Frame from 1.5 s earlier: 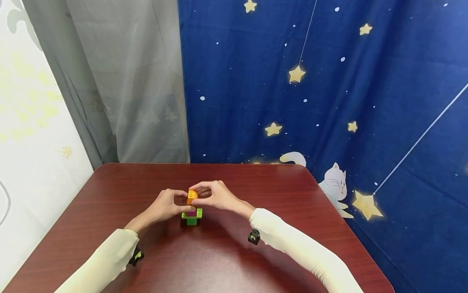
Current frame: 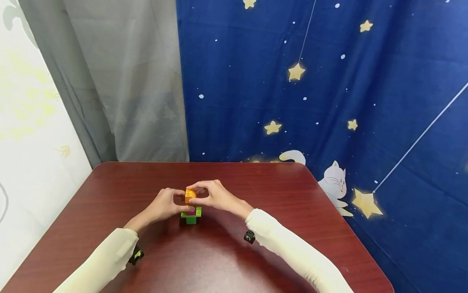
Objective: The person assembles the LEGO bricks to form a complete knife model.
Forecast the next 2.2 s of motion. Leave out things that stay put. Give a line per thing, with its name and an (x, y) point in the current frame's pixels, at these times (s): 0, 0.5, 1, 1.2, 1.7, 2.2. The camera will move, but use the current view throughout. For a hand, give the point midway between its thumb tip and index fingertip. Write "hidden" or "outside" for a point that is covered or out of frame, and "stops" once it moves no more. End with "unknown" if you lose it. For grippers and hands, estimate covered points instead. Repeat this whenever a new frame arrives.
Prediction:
orange, magenta and green LEGO knife model: (191, 208) (191, 207) (191, 208) (191, 208) (195, 208) (209, 203)
left hand: (188, 205) (188, 206) (187, 205) (187, 206) (189, 206) (201, 197)
right hand: (184, 197) (184, 197) (184, 198) (184, 198) (189, 198) (207, 192)

